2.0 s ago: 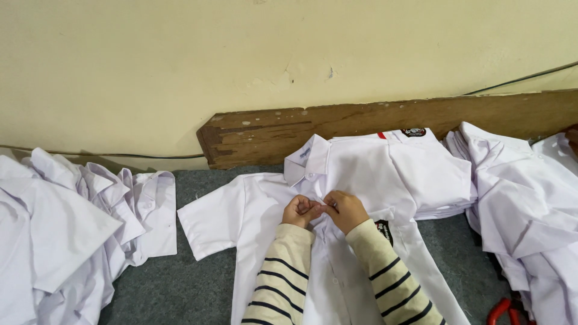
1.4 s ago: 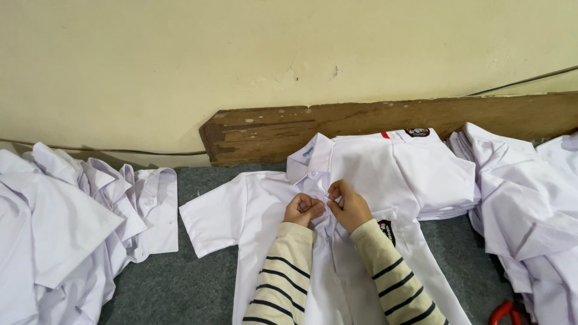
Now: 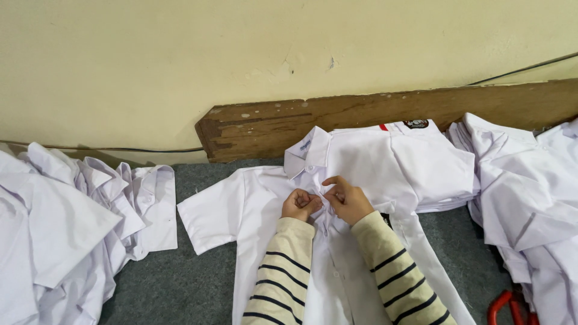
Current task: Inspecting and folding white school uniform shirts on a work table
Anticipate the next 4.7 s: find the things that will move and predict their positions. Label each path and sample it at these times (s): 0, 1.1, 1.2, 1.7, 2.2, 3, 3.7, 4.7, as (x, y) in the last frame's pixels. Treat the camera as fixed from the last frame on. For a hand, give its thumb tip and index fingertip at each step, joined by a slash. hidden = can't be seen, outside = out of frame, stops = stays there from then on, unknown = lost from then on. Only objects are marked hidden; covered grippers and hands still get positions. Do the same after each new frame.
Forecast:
right hand: (328, 198)/(325, 186) (322, 207)/(321, 189) (322, 208)/(322, 191) (323, 207)/(324, 194) stops

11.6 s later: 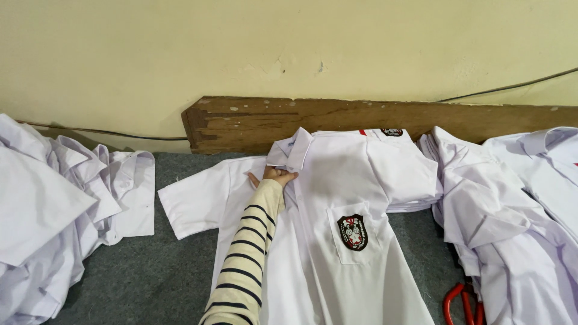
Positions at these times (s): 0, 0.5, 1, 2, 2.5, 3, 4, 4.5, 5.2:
left hand: (304, 172)/(293, 174) (295, 173)/(286, 176) (286, 198)/(287, 193) (309, 234)/(304, 226) (310, 233)/(304, 230) (308, 233)/(304, 229) (303, 230)/(302, 231) (305, 234)/(302, 230) (310, 233)/(305, 230)

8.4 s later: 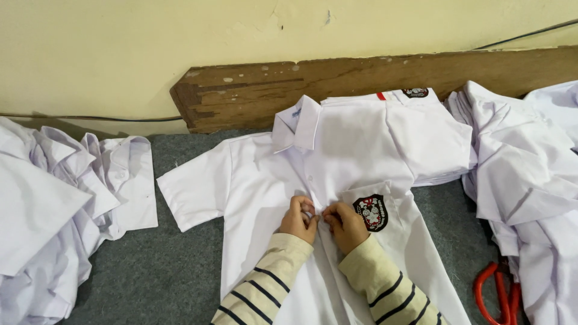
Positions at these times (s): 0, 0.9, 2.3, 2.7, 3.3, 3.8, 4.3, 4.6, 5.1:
white short-sleeved uniform shirt with pocket badge: (322, 218) (326, 217) (310, 204) (311, 207) (315, 220) (315, 222) (323, 213) (315, 196) (317, 202)
left hand: (317, 219)/(309, 205) (318, 216)/(319, 195) (294, 134)/(286, 134) (296, 137)/(289, 138) (255, 201)/(241, 211) (232, 230)/(222, 237) (185, 188)/(170, 187) (206, 173)/(203, 174) (234, 178)/(236, 172)
right hand: (326, 215)/(326, 214) (324, 289)/(333, 253) unknown

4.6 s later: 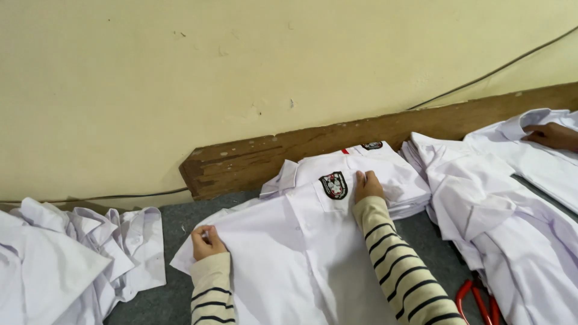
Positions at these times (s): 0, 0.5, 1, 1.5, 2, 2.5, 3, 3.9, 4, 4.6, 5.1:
white short-sleeved uniform shirt with pocket badge: (303, 237) (303, 240) (303, 246) (303, 247) (305, 255) stops
left hand: (210, 227)/(208, 228) (233, 226)/(235, 221) (299, 229)/(293, 227) (302, 231)/(295, 230) (303, 234)/(297, 233) (302, 233)/(298, 229) (301, 234)/(298, 231) stops
right hand: (360, 172)/(363, 183) (351, 188)/(373, 174) (303, 231)/(305, 225) (305, 229)/(304, 227) (309, 230)/(307, 227) (311, 234)/(308, 228) (311, 231)/(306, 226) (302, 235)/(303, 229) (302, 234)/(304, 230) (302, 240)/(303, 235) (304, 241)/(306, 235)

